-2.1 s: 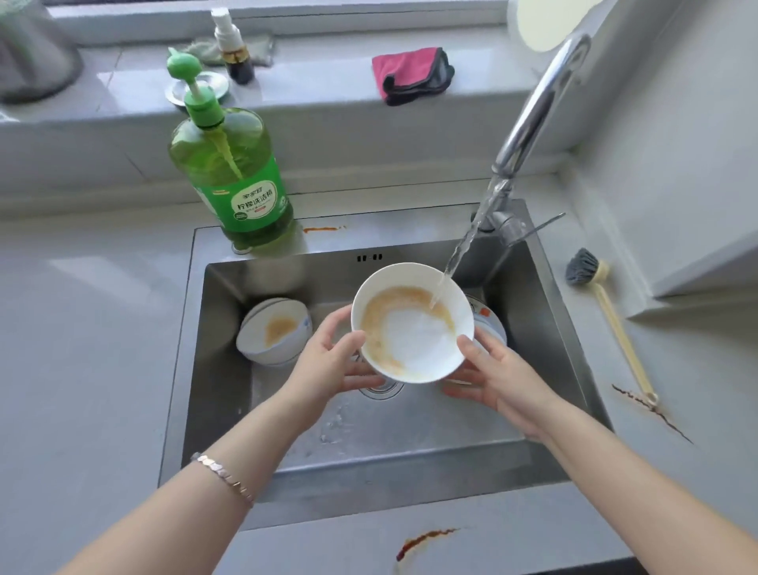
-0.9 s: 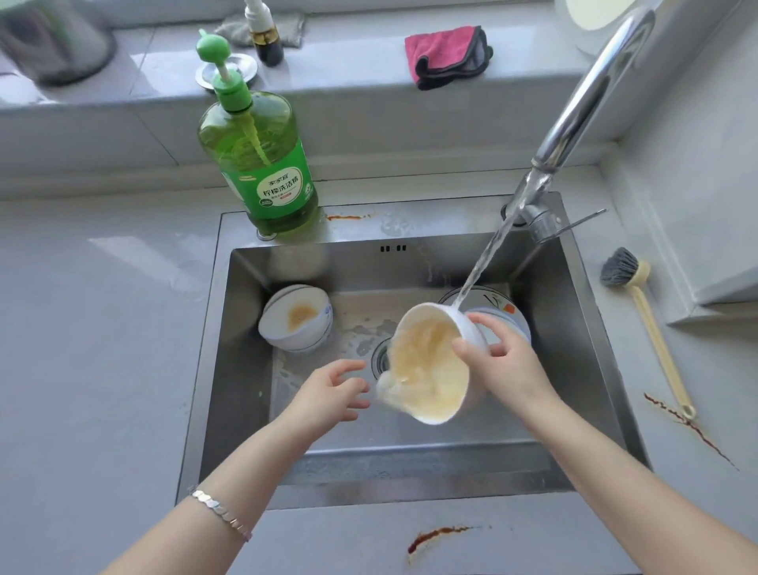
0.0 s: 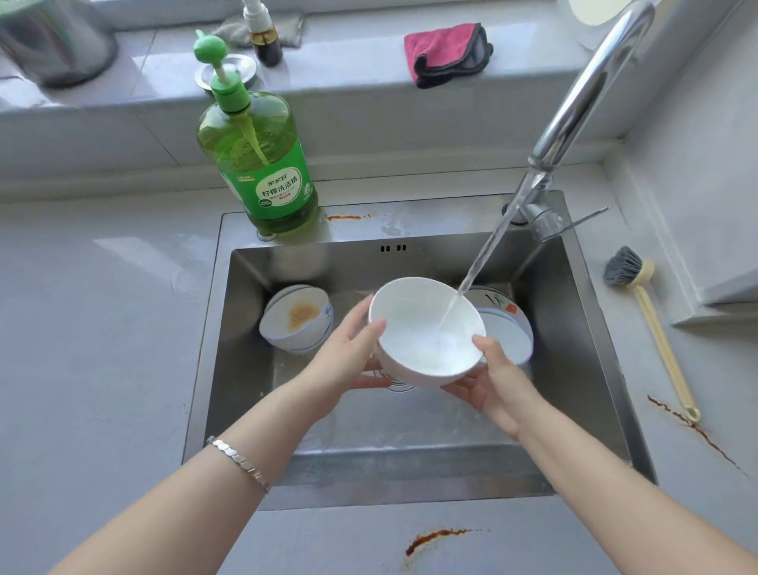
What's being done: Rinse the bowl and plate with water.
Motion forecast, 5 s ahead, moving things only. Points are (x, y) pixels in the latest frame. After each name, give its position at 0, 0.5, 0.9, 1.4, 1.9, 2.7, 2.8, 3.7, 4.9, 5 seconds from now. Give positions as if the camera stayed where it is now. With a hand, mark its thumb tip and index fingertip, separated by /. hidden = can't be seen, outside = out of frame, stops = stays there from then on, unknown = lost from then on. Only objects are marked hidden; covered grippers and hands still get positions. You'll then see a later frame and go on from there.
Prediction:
white ceramic bowl: (426, 331) (411, 309) (385, 376) (412, 340) (457, 341) (449, 296) (449, 306) (484, 366) (511, 331) (511, 331)
left hand: (383, 318)/(388, 290) (363, 323)/(381, 290) (346, 371)/(345, 356) (347, 341)/(353, 333) (475, 321)/(476, 294) (431, 292)/(397, 257) (443, 306)/(419, 256) (393, 368)/(396, 375) (304, 389)/(310, 388) (289, 381)/(295, 379)
right hand: (462, 339)/(447, 337) (451, 317)/(454, 277) (414, 407)/(407, 364) (446, 325)/(441, 335) (480, 317)/(466, 323) (498, 283)/(477, 276) (492, 294)/(468, 287) (498, 346)/(501, 369) (373, 380)/(366, 372) (328, 356)/(339, 339)

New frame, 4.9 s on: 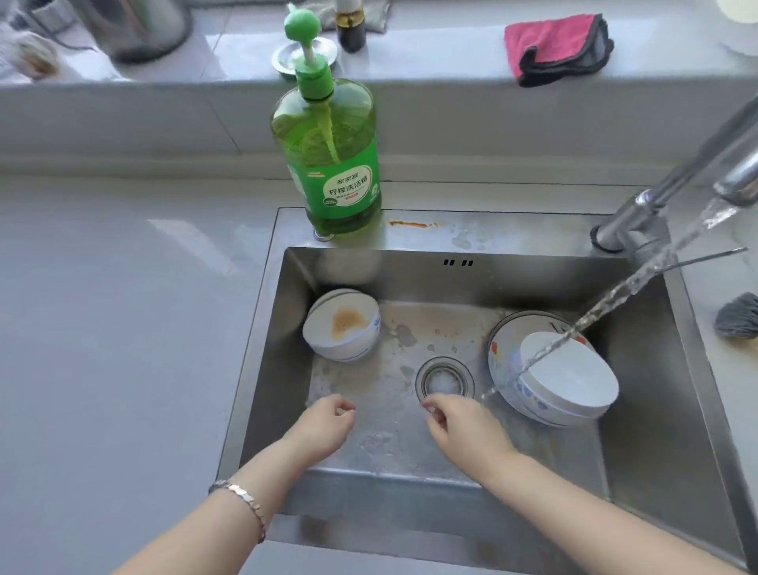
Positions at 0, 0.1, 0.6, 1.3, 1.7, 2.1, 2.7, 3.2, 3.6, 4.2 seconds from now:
blue-rimmed floral bowl: (342, 326) (342, 326) (348, 327) (538, 392) (510, 360) (505, 378) (461, 457) (515, 382) (499, 382) (491, 395)
left hand: (350, 409)/(354, 406) (334, 397)/(339, 394) (311, 374)/(319, 368) (467, 409)/(483, 350) (460, 397)/(453, 344) (437, 404)/(436, 367) (403, 467)/(413, 479) (462, 376)/(460, 328) (438, 413)/(460, 346) (419, 361)/(429, 374)
right hand: (427, 410)/(419, 398) (378, 374)/(389, 356) (365, 350)/(381, 331) (553, 449)/(575, 387) (559, 370)/(563, 336) (551, 407)/(558, 352) (484, 411)/(487, 427) (547, 428)/(519, 374) (540, 416)/(566, 344) (526, 371)/(517, 391)

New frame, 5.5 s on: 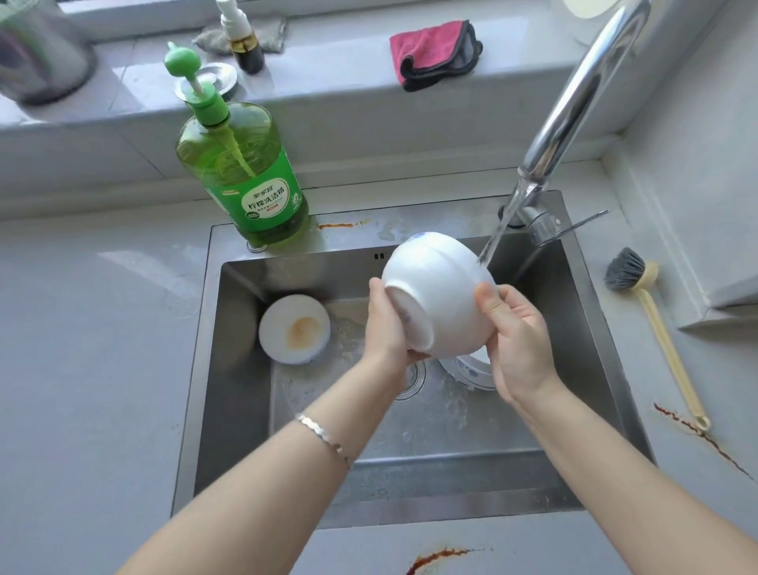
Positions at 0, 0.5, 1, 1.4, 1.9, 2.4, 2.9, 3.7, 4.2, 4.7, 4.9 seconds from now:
blue-rimmed floral bowl: (439, 295) (436, 284) (389, 408) (320, 402) (309, 413) (318, 417) stops
blue-rimmed floral bowl: (294, 330) (294, 330) (294, 330) (294, 330) (294, 330) (299, 329) (385, 357) (446, 336) (425, 351) (405, 424) (417, 427)
left hand: (378, 277)/(400, 283) (381, 251)/(416, 274) (324, 394)/(331, 387) (272, 403)/(279, 400) (277, 409)/(284, 401) (275, 395)/(281, 386) (322, 356)/(318, 336) (402, 376)/(409, 328) (371, 386)/(376, 337) (369, 418)/(378, 426) (381, 415)/(388, 426)
right hand: (474, 281)/(475, 304) (485, 274)/(479, 297) (386, 386)/(405, 398) (331, 435)/(342, 426) (315, 443)/(319, 432) (325, 341)/(328, 335) (418, 386)/(413, 376) (480, 340)/(485, 311) (458, 363)/(462, 334) (438, 380)/(429, 399) (448, 388)/(433, 405)

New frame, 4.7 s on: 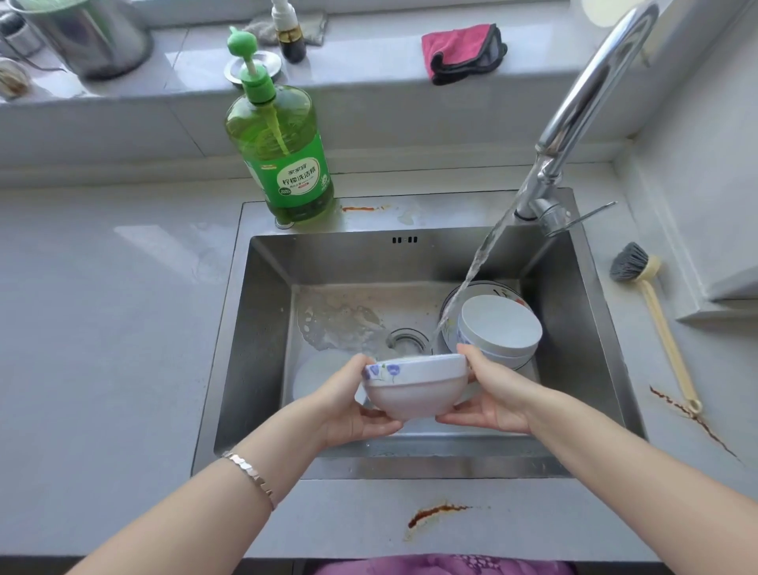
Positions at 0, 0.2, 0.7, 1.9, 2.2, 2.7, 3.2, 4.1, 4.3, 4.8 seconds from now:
blue-rimmed floral bowl: (416, 384) (427, 388) (439, 313) (465, 300) (480, 289) (479, 297) (461, 239) (474, 272) (459, 275) (400, 302)
left hand: (384, 376)/(391, 384) (395, 374)/(400, 386) (396, 310)/(404, 257) (459, 285)/(440, 253) (491, 305)/(456, 260) (474, 269)/(466, 236) (410, 238)/(448, 257) (437, 282)/(443, 278) (431, 283)/(434, 280) (397, 318)/(379, 259)
right hand: (449, 348)/(438, 369) (457, 357)/(442, 374) (462, 348)/(455, 306) (480, 292)/(468, 292) (510, 279)/(493, 279) (476, 277)/(470, 291) (498, 231)/(501, 251) (569, 212)/(593, 214) (554, 197)/(596, 197) (494, 311)/(496, 286)

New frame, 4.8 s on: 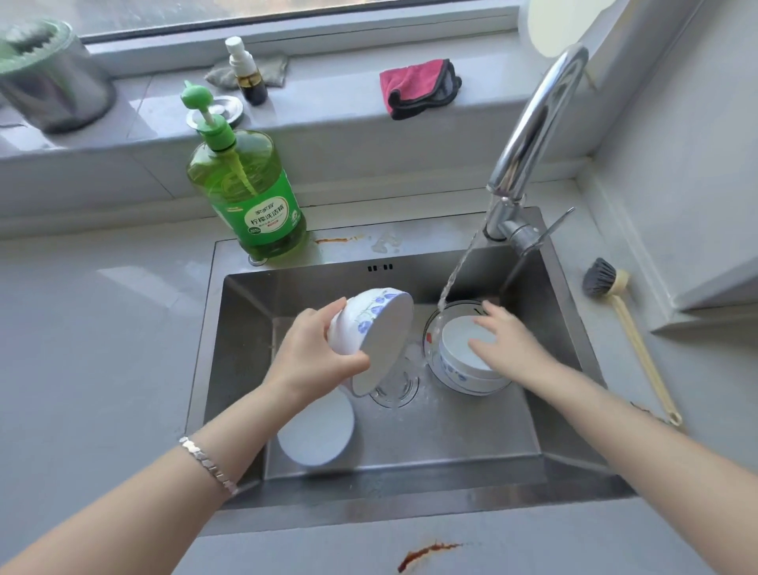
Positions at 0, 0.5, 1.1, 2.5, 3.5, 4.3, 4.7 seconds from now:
blue-rimmed floral bowl: (316, 427) (316, 427) (311, 433) (191, 233) (270, 395) (90, 329) (78, 302)
blue-rimmed floral bowl: (372, 339) (282, 395) (312, 425) (225, 303) (266, 388) (79, 307) (63, 276)
left hand: (368, 357)/(349, 296) (254, 393)/(251, 364) (270, 435)/(288, 414) (179, 322)/(54, 250) (197, 417)/(211, 364) (26, 317)/(41, 302) (32, 288)/(29, 273)
right hand: (469, 338)/(470, 311) (336, 396)/(354, 371) (348, 420)/(339, 391) (341, 271)/(324, 215) (330, 373)/(297, 320) (113, 287)/(124, 272) (105, 267)/(97, 260)

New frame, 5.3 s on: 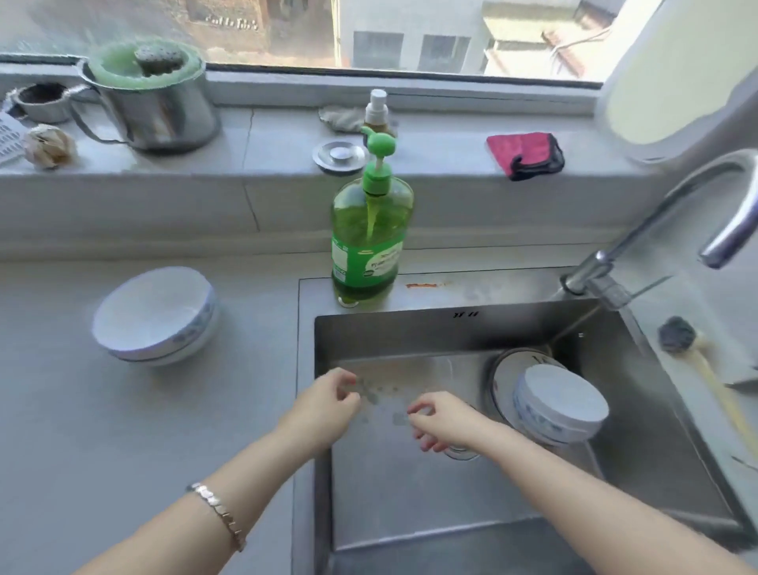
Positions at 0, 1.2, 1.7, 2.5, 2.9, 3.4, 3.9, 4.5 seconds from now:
white ceramic bowl: (564, 396) (573, 397) (590, 344) (550, 343) (578, 346) (584, 361) (411, 399) (129, 428)
blue-rimmed floral bowl: (550, 424) (569, 407) (582, 261) (562, 242) (596, 241) (604, 254) (396, 313) (150, 479)
left hand: (355, 390)/(359, 377) (564, 422)/(552, 373) (547, 371)/(535, 268) (458, 352)/(456, 247) (472, 348)/(491, 236) (471, 360)/(520, 257) (364, 473)/(354, 345) (61, 473)/(80, 422)
right hand: (410, 415)/(402, 414) (599, 419)/(586, 377) (629, 363)/(658, 285) (595, 336)/(694, 242) (633, 342)/(727, 245) (622, 351)/(716, 259) (463, 411)/(456, 314) (177, 436)/(162, 402)

